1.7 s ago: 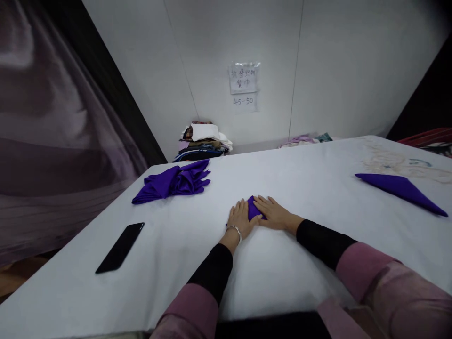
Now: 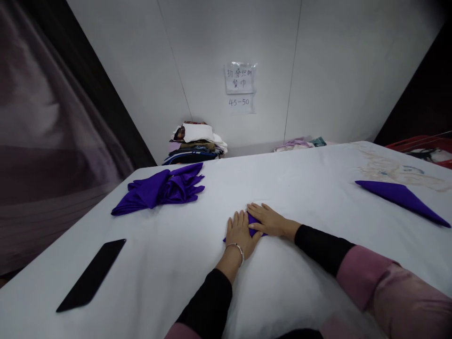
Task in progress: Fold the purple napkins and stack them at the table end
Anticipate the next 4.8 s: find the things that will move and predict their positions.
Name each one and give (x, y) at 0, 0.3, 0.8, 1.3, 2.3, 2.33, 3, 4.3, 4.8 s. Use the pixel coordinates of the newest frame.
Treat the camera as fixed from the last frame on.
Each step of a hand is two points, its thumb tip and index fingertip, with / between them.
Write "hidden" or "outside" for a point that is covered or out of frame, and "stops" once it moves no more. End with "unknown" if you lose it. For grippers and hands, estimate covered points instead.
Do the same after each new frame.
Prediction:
purple cloth napkin: (253, 224) (257, 221) (259, 223) (273, 232) (264, 227) (264, 227) (263, 230) (274, 237) (274, 237)
left hand: (261, 230)/(247, 212) (262, 230)/(247, 213) (262, 231)/(247, 213) (266, 235)/(253, 215) (265, 236)/(254, 215) (264, 237)/(254, 215) (234, 231)/(239, 223) (235, 229)/(238, 227) (235, 228)/(237, 230)
right hand: (250, 227)/(245, 209) (259, 218)/(256, 204) (252, 213)/(253, 210) (272, 221)/(278, 223) (259, 251)/(253, 220) (258, 250)/(252, 221) (259, 250)/(252, 224) (241, 225)/(239, 228) (241, 224)/(238, 228)

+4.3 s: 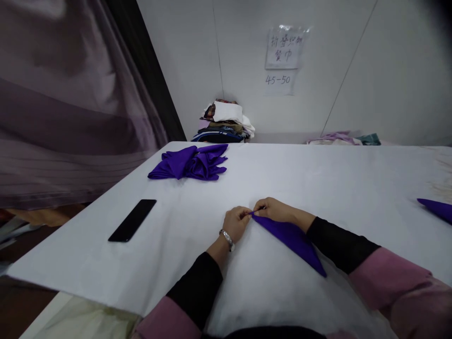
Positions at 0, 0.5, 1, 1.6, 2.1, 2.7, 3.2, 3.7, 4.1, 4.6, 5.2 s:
purple cloth napkin: (290, 234) (289, 235) (290, 235) (290, 235) (290, 236) (291, 224) stops
right hand: (256, 214)/(254, 216) (256, 213)/(253, 216) (256, 213)/(253, 217) (254, 214)/(250, 216) (253, 215)/(251, 215) (259, 246)/(252, 217) stops

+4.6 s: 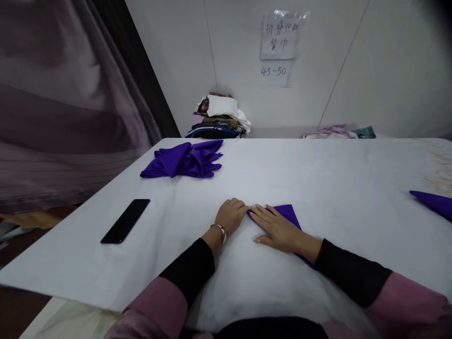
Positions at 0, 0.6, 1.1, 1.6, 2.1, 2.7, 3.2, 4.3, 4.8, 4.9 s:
purple cloth napkin: (287, 218) (287, 218) (287, 218) (287, 219) (286, 218) (287, 218) (287, 219) (276, 225) stops
left hand: (245, 211)/(249, 211) (245, 210)/(250, 210) (244, 210)/(250, 210) (239, 211)/(244, 209) (245, 209)/(248, 212) (245, 210)/(248, 210) (251, 218)/(253, 206) (266, 237)/(252, 210) (282, 234)/(270, 207) (281, 233)/(268, 207)

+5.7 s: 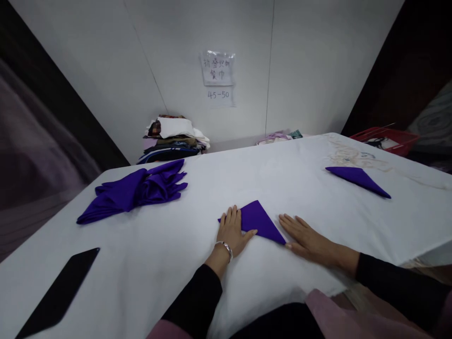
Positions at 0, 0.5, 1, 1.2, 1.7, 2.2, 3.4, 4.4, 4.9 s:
purple cloth napkin: (255, 220) (250, 219) (251, 216) (256, 214) (254, 220) (257, 214) (250, 229) (336, 172) (340, 175)
left hand: (255, 229)/(241, 209) (252, 229)/(239, 210) (250, 230)/(237, 204) (252, 229)/(241, 206) (255, 230)/(239, 210) (246, 220)/(233, 203) (231, 208)/(233, 204) (245, 205)/(243, 204) (244, 207)/(242, 205)
right hand: (286, 246)/(276, 221) (244, 226)/(239, 203) (255, 230)/(248, 206) (268, 239)/(260, 214) (254, 209)/(253, 195) (257, 205)/(254, 193) (256, 218)/(250, 203) (339, 171)/(335, 170) unknown

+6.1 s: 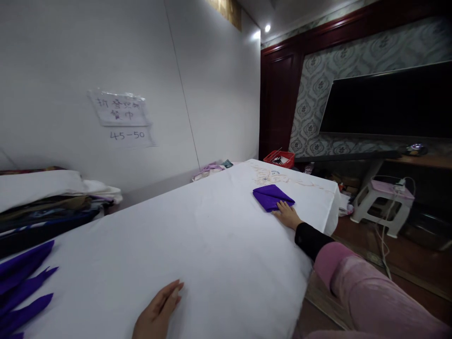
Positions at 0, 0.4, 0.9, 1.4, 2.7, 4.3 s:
purple cloth napkin: (16, 280) (16, 280) (16, 280) (16, 280) (16, 280) outside
left hand: (180, 289)/(179, 283) (181, 290)/(179, 284) (180, 290)/(180, 286) (179, 289)/(181, 285) (172, 297)/(182, 295) unknown
right hand: (273, 212)/(275, 204) (277, 210)/(280, 203) (287, 210)/(292, 204) (271, 218)/(272, 207) (188, 316)/(171, 301) (190, 320)/(169, 306)

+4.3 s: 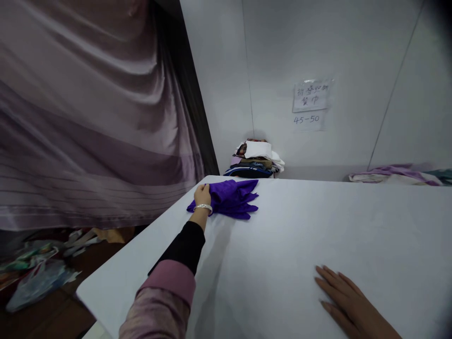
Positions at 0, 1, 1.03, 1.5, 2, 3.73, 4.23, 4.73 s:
purple cloth napkin: (222, 193) (336, 300) (334, 299) (340, 314) (341, 316) (333, 259) (387, 303) outside
left hand: (211, 183)/(210, 184) outside/(338, 330) outside/(333, 325) (285, 283)/(283, 284) (281, 260)/(280, 271) (240, 191)/(238, 203) (247, 222)/(245, 232) (250, 274)/(250, 258)
right hand: (326, 309)/(316, 278) (344, 290)/(335, 254) (343, 290)/(333, 255) (366, 277)/(360, 271) (384, 269)/(370, 258) (407, 213)/(400, 216) outside outside

